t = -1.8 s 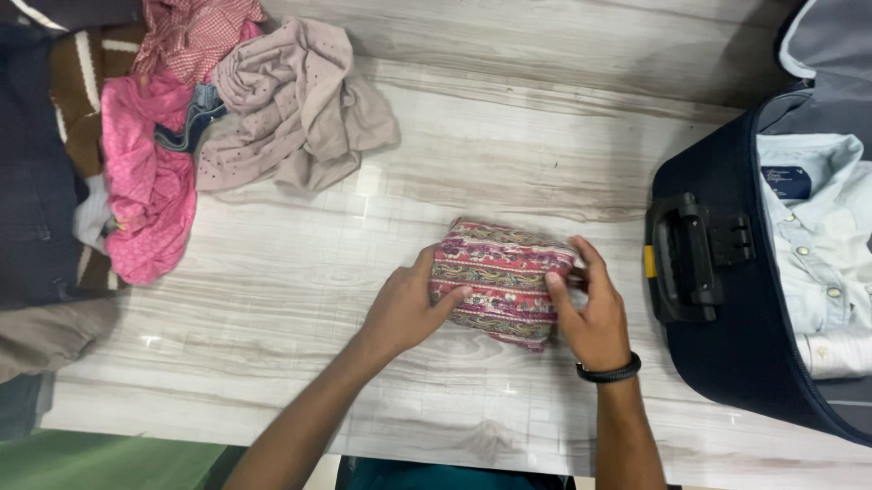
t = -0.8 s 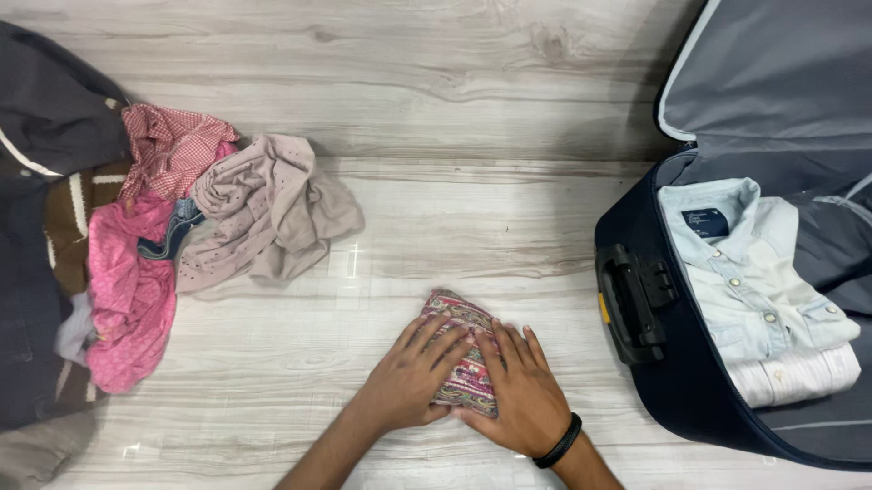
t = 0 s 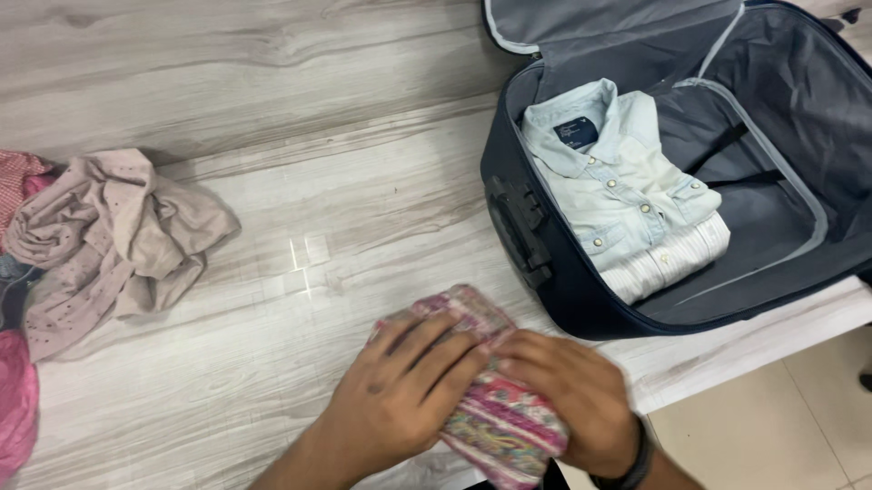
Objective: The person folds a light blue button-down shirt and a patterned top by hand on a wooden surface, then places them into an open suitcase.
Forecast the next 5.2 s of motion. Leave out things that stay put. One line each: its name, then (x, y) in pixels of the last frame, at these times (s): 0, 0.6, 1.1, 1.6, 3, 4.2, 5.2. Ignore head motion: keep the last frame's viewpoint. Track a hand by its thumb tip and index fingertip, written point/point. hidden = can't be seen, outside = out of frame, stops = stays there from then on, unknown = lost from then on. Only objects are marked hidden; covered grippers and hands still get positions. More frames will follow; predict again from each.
folded pink patterned top: (480, 388) (563, 161) (564, 153) (559, 166) hidden hidden hidden
beige drawstring trousers: outside outside outside outside outside (268, 247) (197, 326)
left hand: (462, 387)/(480, 346) (546, 187)/(534, 172) (542, 191)/(530, 169) (550, 163)/(524, 147) (50, 317)/(13, 319) (203, 338)/(194, 300) outside
right hand: (498, 407)/(512, 359) (599, 214)/(572, 179) (593, 197)/(571, 170) (584, 195)/(564, 167) outside (297, 185)/(324, 125) (436, 248)/(438, 220)

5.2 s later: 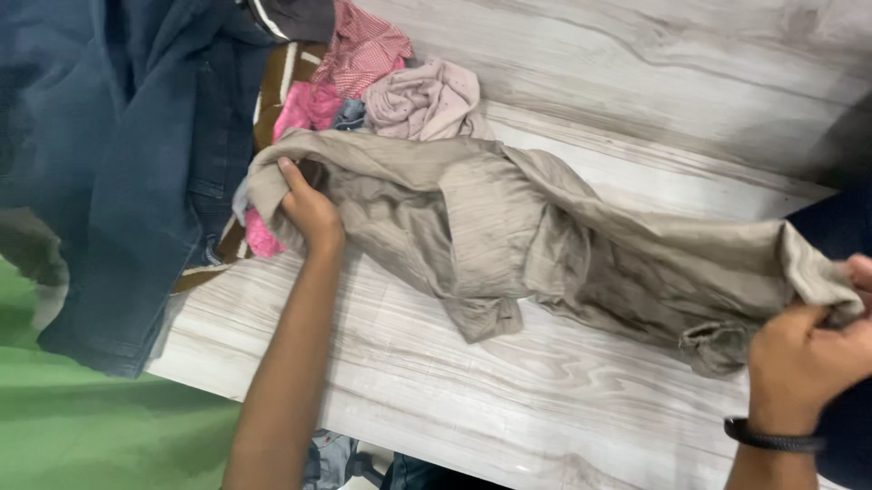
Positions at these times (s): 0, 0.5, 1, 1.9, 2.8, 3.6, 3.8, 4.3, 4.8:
beige drawstring trousers: (511, 231) (524, 257) (524, 266) (509, 269) (542, 314) (549, 300) (556, 292) (548, 313) (533, 312)
left hand: (294, 163)/(317, 163) (441, 285)/(428, 244) (394, 277)/(383, 234) (374, 342)/(390, 284) (459, 354)/(470, 297) (504, 373)/(521, 330) (532, 365)/(536, 346) (508, 178)/(516, 171) (493, 293)/(489, 244)
right hand: (808, 290)/(842, 264) (578, 316)/(589, 297) (607, 305)/(637, 267) (587, 380)/(590, 327) (575, 432)/(573, 378) (625, 392)/(622, 374) (624, 374)/(614, 361) (592, 226)/(590, 206) (550, 303)/(563, 261)

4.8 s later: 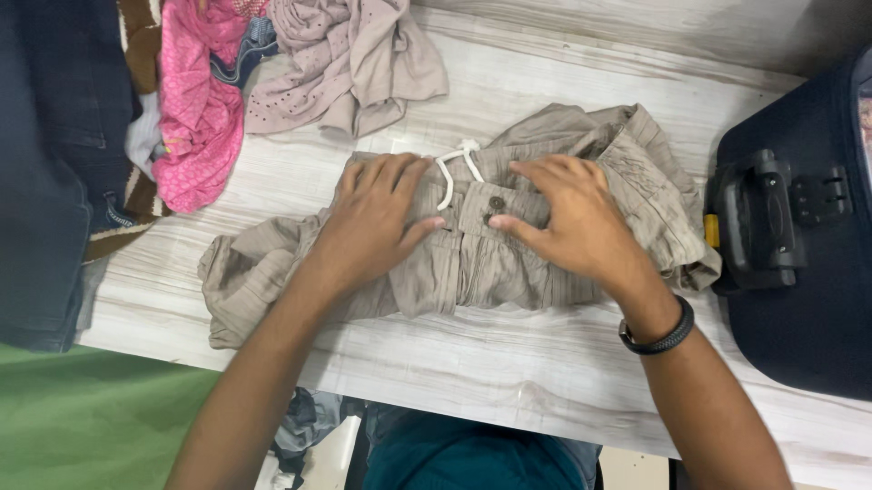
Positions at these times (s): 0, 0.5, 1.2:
beige drawstring trousers: (470, 238) (464, 212) (466, 177)
left hand: (435, 221)/(426, 164) (418, 144)/(405, 141) (452, 68)/(446, 57)
right hand: (498, 227)/(512, 178) (548, 179)/(566, 168) (497, 129)/(519, 58)

